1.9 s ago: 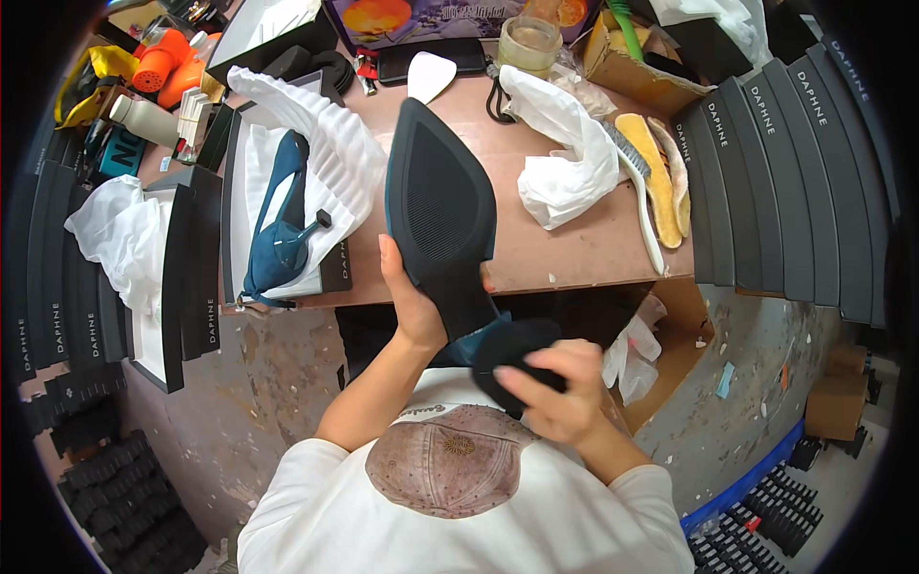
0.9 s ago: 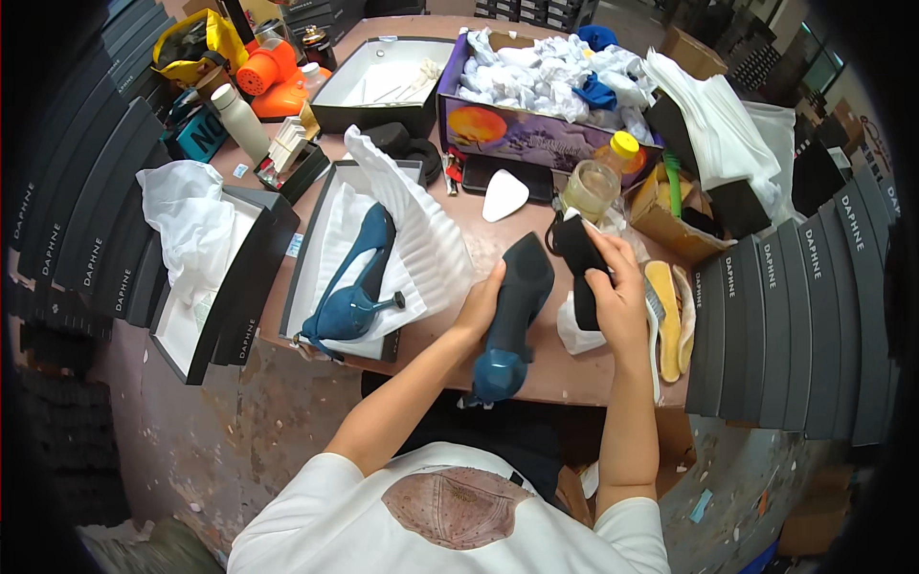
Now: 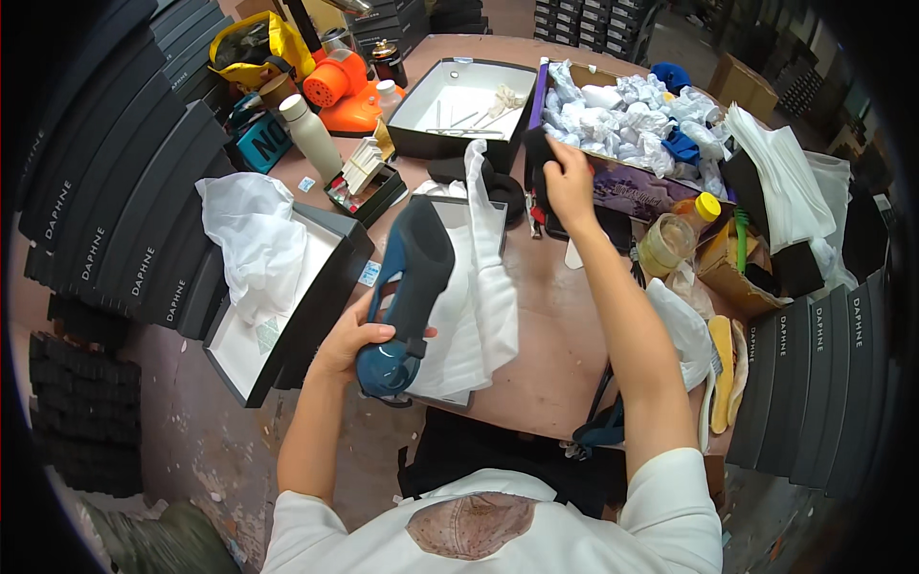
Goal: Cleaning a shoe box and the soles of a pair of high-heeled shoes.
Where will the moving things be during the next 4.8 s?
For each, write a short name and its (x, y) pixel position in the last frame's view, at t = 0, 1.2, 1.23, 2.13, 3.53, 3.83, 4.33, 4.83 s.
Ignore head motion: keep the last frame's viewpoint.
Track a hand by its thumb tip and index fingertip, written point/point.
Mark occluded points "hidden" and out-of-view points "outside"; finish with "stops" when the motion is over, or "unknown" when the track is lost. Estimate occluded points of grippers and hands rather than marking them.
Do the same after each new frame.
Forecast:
teal high-heeled shoe: (406, 294) (513, 434) (513, 439) (489, 386) (545, 397) (520, 379) (540, 353) (555, 360)
black cleaning sponge: (541, 165) (570, 383) (580, 374) (544, 486) (603, 313) (537, 178) (522, 194) (522, 194)
white fabric shoe bag: (682, 333) (682, 333) (682, 333) (682, 333) (682, 333) (682, 333) (682, 333) (773, 387)
left hand: (395, 334)/(411, 283) (474, 463)/(516, 445) (476, 462)/(517, 444) (476, 402)/(517, 397) (515, 427)/(556, 432) (539, 419)/(536, 383) (539, 422)/(539, 366) (561, 483)/(558, 399)
right hand: (550, 163)/(548, 135) (584, 396)/(581, 368) (579, 404)/(575, 373) (549, 492)/(534, 465) (633, 351)/(619, 322) (549, 205)/(538, 170) (682, 296)/(697, 257) (783, 393)/(791, 372)

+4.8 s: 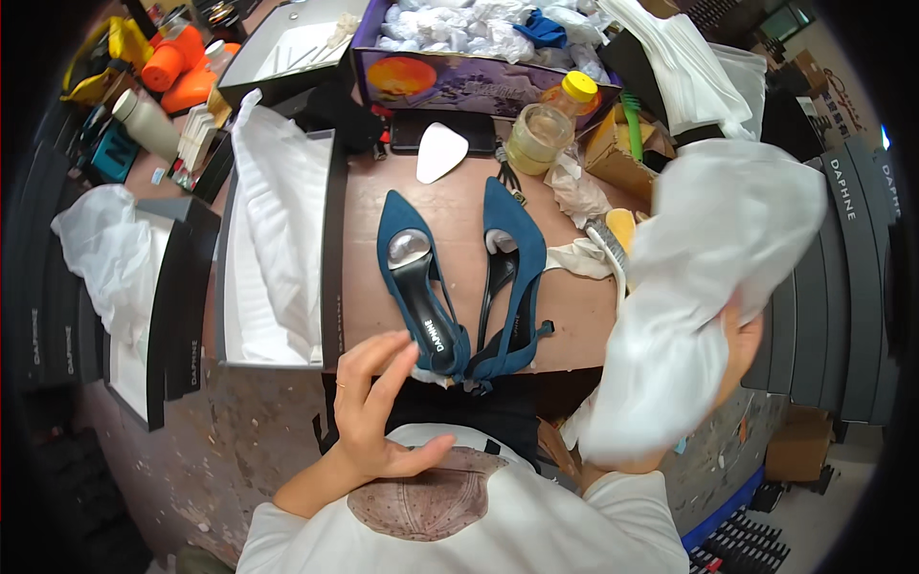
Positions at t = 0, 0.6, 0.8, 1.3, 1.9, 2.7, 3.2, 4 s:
teal high-heeled shoe: (419, 287) (419, 287) (419, 287) (419, 287) (419, 287) (419, 287) (419, 287) (431, 303)
white fabric shoe bag: (704, 287) (305, 451) (258, 439) (307, 440) (303, 429) (280, 408) (282, 398) (273, 391)
left hand: (452, 437)/(413, 341) (248, 455)/(241, 444) (292, 487)/(280, 473) (313, 464)/(316, 459) (285, 452)/(277, 432) (244, 433)/(241, 417) (240, 415)/(234, 402) (231, 406)/(226, 398)
right hand: (718, 294)/(724, 268) (340, 444)/(341, 418) (276, 485)/(267, 447) (272, 441)/(286, 436) (292, 418)/(321, 439) (456, 393)/(456, 388) (442, 393)/(443, 364) (478, 369)/(445, 306)

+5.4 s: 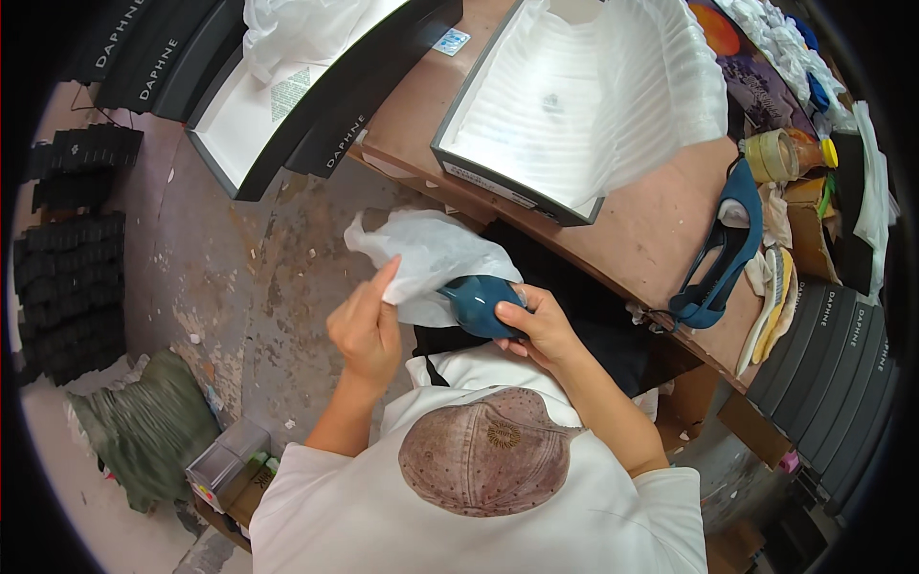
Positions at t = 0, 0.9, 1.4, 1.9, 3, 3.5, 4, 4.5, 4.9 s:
teal high-heeled shoe: (467, 294) (428, 249) (455, 276) (621, 337) (595, 146) (537, 97) (522, 74) hidden hidden
white fabric shoe bag: (424, 261) (400, 265) (469, 283) (630, 330) (605, 172) (537, 98) (520, 80) hidden hidden
white ribbed foam sheet: (596, 100) (596, 100) (596, 100) (596, 100) (522, 18) (476, 23) (484, 40) (590, 83) (616, 121)
left hand: (391, 285)/(397, 256) (331, 228)/(339, 216) (419, 272)/(384, 250) (606, 250)/(575, 258) (402, 14)/outside (352, 33)/outside (357, 18)/outside (562, 88)/(608, 50) (556, 103)/(586, 72)
right hand: (500, 306)/(488, 309) (463, 311)/(449, 296) (520, 266)/(531, 229) (528, 409)/(641, 280) (617, 55)/(594, 52) (589, 28)/(579, 45) (566, 18)/(575, 58) (677, 59)/(725, 44) (748, 153)/(748, 155)

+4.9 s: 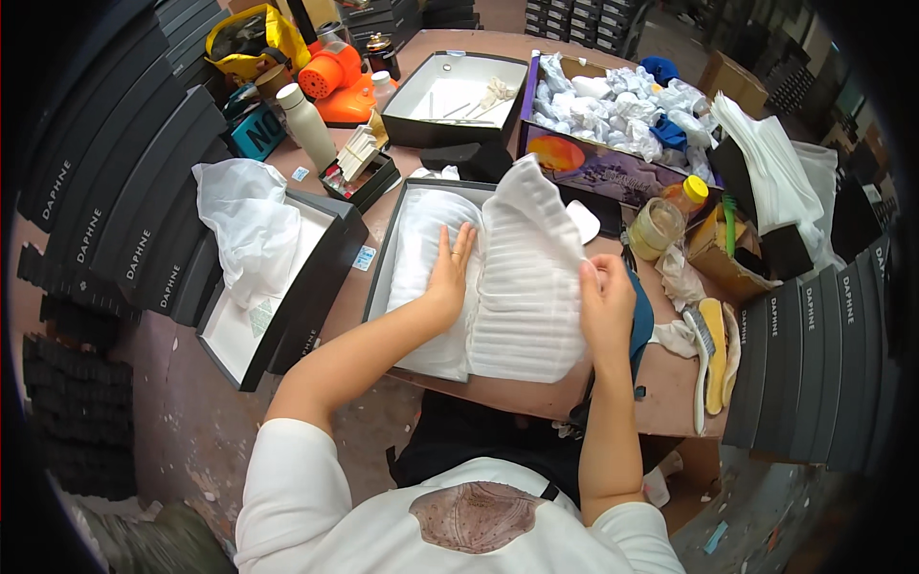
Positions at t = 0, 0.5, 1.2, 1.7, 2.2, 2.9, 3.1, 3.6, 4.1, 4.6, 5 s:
teal high-heeled shoe: (638, 319) (638, 319) (638, 319) (638, 319) (638, 319) (638, 319) (615, 350) (638, 334) (649, 416) (585, 409) (573, 436)
white fabric shoe bag: (248, 227) (248, 227) (371, 244) (581, 293) (565, 318) (563, 353) (554, 346) (550, 310) (570, 306) (595, 319) (563, 350)
left hand: (452, 281)/(468, 245) (461, 251)/(461, 222) (240, 199)/(265, 183) (565, 244)/(575, 231) (564, 366)/(564, 303) (545, 380)/(496, 358) (516, 348)/(498, 345) (503, 311)/(522, 283) (595, 322)/(609, 299) (589, 352)/(622, 331) (596, 403)/(633, 379)
right hand: (587, 262)/(593, 260) (604, 299)/(609, 256) (529, 412)/(631, 310) (619, 367)/(660, 327) (625, 364)/(622, 356) (553, 444)/(556, 440) (627, 443)/(633, 416) (640, 393)/(666, 374) (720, 484)/(706, 478) (673, 451)/(659, 447) (641, 441)/(629, 435)

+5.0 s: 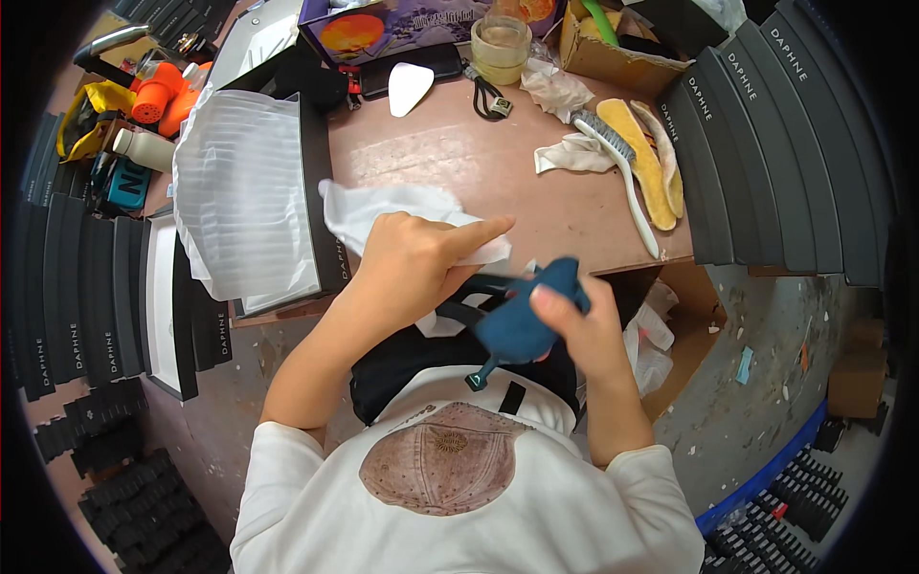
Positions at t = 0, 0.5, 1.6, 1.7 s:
teal high-heeled shoe: (495, 309) (461, 254) (412, 226) (412, 224)
white fabric shoe bag: (402, 218) (423, 200) (404, 163) (404, 161)
left hand: (466, 264)/(496, 217) (471, 267)/(497, 226) (373, 210)/(384, 178) (376, 210)/(387, 180)
right hand: (544, 295)/(535, 289) (504, 264)/(477, 256) (404, 273)/(405, 236) (405, 271)/(405, 233)

